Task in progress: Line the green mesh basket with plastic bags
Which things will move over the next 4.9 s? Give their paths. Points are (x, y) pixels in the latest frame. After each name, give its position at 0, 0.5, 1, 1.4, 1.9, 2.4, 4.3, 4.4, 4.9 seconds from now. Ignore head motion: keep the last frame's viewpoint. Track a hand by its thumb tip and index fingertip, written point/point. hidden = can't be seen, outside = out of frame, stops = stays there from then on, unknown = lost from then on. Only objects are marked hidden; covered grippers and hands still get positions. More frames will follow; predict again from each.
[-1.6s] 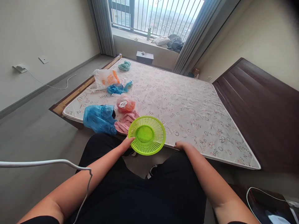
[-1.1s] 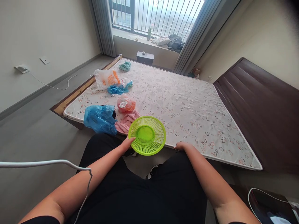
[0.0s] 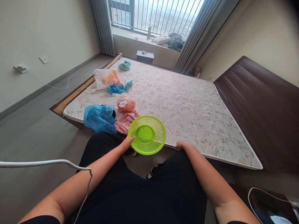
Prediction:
green mesh basket: (147, 135) (147, 135) (147, 135) (147, 124) (153, 121) stops
blue plastic bag with red drawstring: (100, 118) (100, 118) (100, 118) (100, 118) (100, 118) (100, 118) (108, 134) (111, 134) (122, 136)
left hand: (136, 136)/(136, 133) (136, 136)/(136, 132) (137, 136)/(136, 133) (137, 129)/(138, 130) (136, 124)/(136, 124) (122, 132)/(123, 127) (120, 146)/(114, 134) (121, 146)/(112, 133) (124, 141)/(122, 138)
right hand: (175, 148)/(177, 147) (174, 147)/(177, 147) (170, 142)/(173, 146) (173, 132)/(173, 134) (161, 136)/(160, 137) (143, 154)/(142, 154) (127, 142)/(126, 141) (130, 138)/(129, 137) (134, 133)/(134, 129)

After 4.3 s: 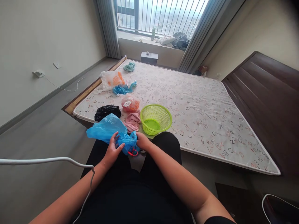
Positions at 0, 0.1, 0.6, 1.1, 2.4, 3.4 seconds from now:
blue plastic bag with red drawstring: (114, 132) (116, 132) (126, 134) (129, 135) (133, 139) (130, 143)
left hand: (124, 143)/(118, 132) (125, 143)/(117, 131) (128, 138)/(126, 136) (122, 135)/(121, 134) (132, 143)/(126, 132) (124, 136)/(122, 132)
right hand: (131, 140)/(130, 139) (133, 136)/(133, 135) (138, 132)/(137, 128) (137, 133)/(137, 128) (152, 124)/(152, 123) (142, 137)/(138, 132)

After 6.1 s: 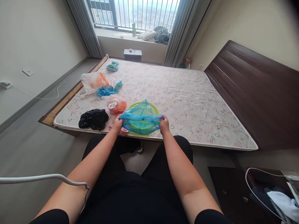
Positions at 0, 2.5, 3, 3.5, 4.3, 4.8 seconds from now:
green mesh basket: (143, 119) (143, 132) (143, 131) (144, 130) (147, 125) (151, 121)
blue plastic bag with red drawstring: (142, 117) (138, 133) (139, 131) (137, 132) (142, 127) (146, 124)
left hand: (126, 117)/(125, 115) (128, 132)/(128, 120) (129, 132)/(129, 119) (130, 131)/(131, 122) (108, 121)/(107, 121) (98, 123)/(97, 123)
right hand: (161, 117)/(159, 116) (136, 130)/(136, 130) (131, 137)/(132, 138) (136, 128)/(135, 128) (156, 129)/(155, 127) (161, 124)/(166, 120)

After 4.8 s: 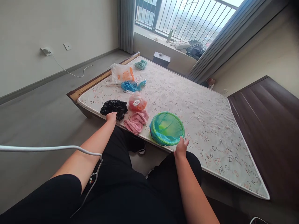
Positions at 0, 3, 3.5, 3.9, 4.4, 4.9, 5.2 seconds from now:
black plastic bag: (114, 109) (139, 151) (133, 145) (147, 140) (169, 133) (179, 136) (179, 136)
left hand: (117, 113)/(116, 113) (129, 147)/(128, 144) (134, 130)/(140, 129) (139, 137)/(142, 132) (133, 127)/(141, 129) (135, 129)/(138, 131) (139, 130)/(140, 132)
right hand: (180, 136)/(184, 134) (119, 159)/(114, 156) (136, 142)/(134, 139) unknown

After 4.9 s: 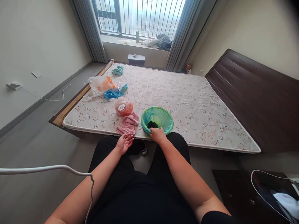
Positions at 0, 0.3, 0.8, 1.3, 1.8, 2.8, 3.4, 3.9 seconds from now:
green mesh basket: (157, 121) (155, 122) (151, 123) (148, 123) (147, 125) (143, 138) stops
blue plastic bag with red drawstring: (157, 121) (156, 122) (150, 124) (146, 125) (145, 127) (143, 140) stops
left hand: (127, 133)/(131, 134) (131, 133)/(133, 134) (143, 136)/(142, 135) (131, 132)/(130, 135) (130, 133)/(130, 136) (131, 138)/(131, 137) stops
right hand: (149, 133)/(149, 131) (155, 133)/(151, 133) (148, 136)/(145, 133) (142, 133)/(140, 130) (135, 134)/(135, 132) (156, 128)/(156, 128) (160, 129)/(159, 129) (162, 131)/(162, 129)

